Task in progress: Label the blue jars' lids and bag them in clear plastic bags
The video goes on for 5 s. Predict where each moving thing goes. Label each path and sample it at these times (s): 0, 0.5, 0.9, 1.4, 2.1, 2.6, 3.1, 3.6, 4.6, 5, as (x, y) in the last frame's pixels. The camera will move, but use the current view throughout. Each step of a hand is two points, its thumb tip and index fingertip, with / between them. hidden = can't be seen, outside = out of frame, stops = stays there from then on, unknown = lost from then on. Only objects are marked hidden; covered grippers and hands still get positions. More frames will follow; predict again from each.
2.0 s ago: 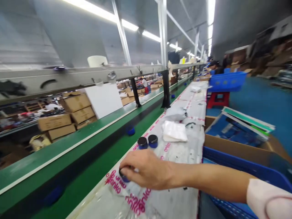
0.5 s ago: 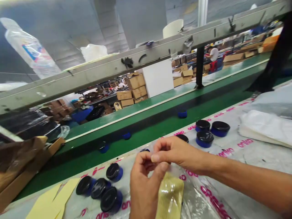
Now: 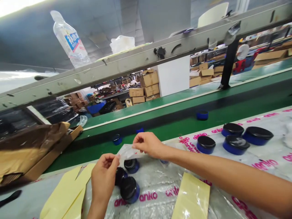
blue jar with black lid: (131, 165) (131, 165) (131, 165) (133, 162) (133, 158) (135, 154) (140, 152) (143, 159) (144, 158) (144, 156)
clear plastic bag: (127, 153) (126, 154) (129, 154) (132, 156) (134, 153) (135, 150) (137, 144) (139, 151) stops
left hand: (120, 154)/(116, 159) (118, 159)/(119, 163) (120, 167)/(123, 169) (123, 169)/(126, 172) (127, 166)/(128, 169) (131, 163)/(131, 164) (136, 149)/(133, 156) (135, 151)/(134, 158) (139, 168)/(140, 171) (141, 161)/(138, 165)
right hand: (132, 146)/(134, 146) (132, 150)/(132, 149) (140, 159)/(139, 158) (141, 165)/(143, 165) (143, 164)/(143, 165) (143, 158)/(143, 159) (142, 143)/(143, 145) (146, 147)/(145, 147) (147, 162)/(151, 156) (146, 151)/(147, 151)

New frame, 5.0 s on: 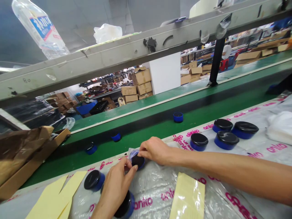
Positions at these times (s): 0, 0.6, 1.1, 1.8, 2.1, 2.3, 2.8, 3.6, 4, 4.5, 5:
blue jar with black lid: (137, 160) (136, 154) (135, 157) (133, 161) (133, 162) (133, 163) (144, 172) (140, 161) (136, 162) (133, 160) (138, 168)
clear plastic bag: (134, 155) (136, 151) (136, 151) (135, 153) (132, 155) (144, 157) (152, 171) (147, 159) (137, 157) (133, 157) (139, 163)
left hand: (134, 165)/(131, 170) (140, 159)/(134, 150) (138, 158)/(131, 150) (133, 156)/(129, 154) unknown
right hand: (139, 153)/(140, 153) (140, 147)/(140, 147) (140, 147)/(138, 146) (139, 153)/(141, 156) (146, 156)/(141, 156) (150, 150)/(145, 151) (139, 160)/(145, 157) (153, 160)/(148, 152) (150, 164)/(143, 157) (143, 171)/(140, 165) (149, 160)/(145, 157)

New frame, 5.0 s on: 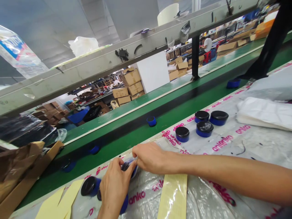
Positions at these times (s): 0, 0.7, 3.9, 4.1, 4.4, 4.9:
blue jar with black lid: hidden hidden hidden hidden (182, 148) (189, 149)
clear plastic bag: (130, 164) (127, 169) hidden hidden hidden (132, 174)
clear plastic bag: hidden hidden hidden (258, 103) (268, 103) (280, 95)
left hand: (131, 161)/(124, 167) (118, 156)/(118, 164) unknown
right hand: (139, 160)/(136, 158) (134, 168)/(133, 164) (256, 109)/(256, 111) (260, 107)/(258, 111) (262, 101)/(267, 106) (280, 85)/(286, 88)

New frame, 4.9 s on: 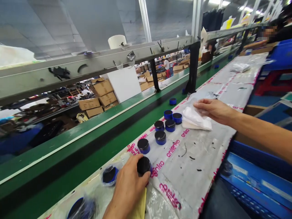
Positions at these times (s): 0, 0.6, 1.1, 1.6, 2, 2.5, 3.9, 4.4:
blue jar with black lid: (144, 167) outside outside outside stops
clear plastic bag: (194, 112) (137, 139) (50, 199) outside outside outside outside outside
left hand: (144, 173)/(143, 156) outside/(43, 209) outside outside outside outside outside outside
right hand: (192, 106)/(196, 107) (135, 141)/(139, 138) (37, 216)/(48, 211) outside outside outside outside outside

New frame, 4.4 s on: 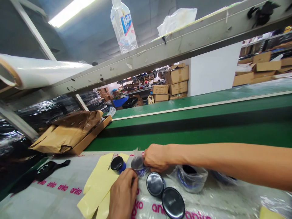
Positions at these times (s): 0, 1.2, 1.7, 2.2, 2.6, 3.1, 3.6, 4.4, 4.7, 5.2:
blue jar with black lid: (139, 165) hidden hidden hidden hidden hidden hidden (149, 160) stops
clear plastic bag: (139, 163) hidden hidden hidden hidden hidden hidden (150, 159) stops
clear plastic bag: hidden hidden hidden outside (172, 159) (146, 165) (140, 189) (141, 171) (141, 168) (147, 175)
right hand: (152, 167)/(154, 167) outside unknown

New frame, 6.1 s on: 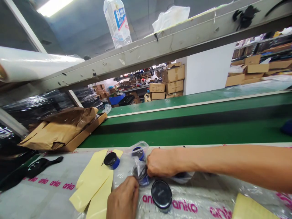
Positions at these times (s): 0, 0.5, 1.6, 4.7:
blue jar with black lid: (141, 174) (134, 172) hidden (134, 174)
clear plastic bag: (141, 171) (130, 167) (139, 171) (133, 172)
left hand: (133, 187)/(138, 190) (126, 174)/(122, 185) (93, 188)/(131, 157) unknown
right hand: (156, 174)/(159, 179) (137, 153)/(136, 154) (142, 189)/(148, 199) (175, 199)/(178, 198)

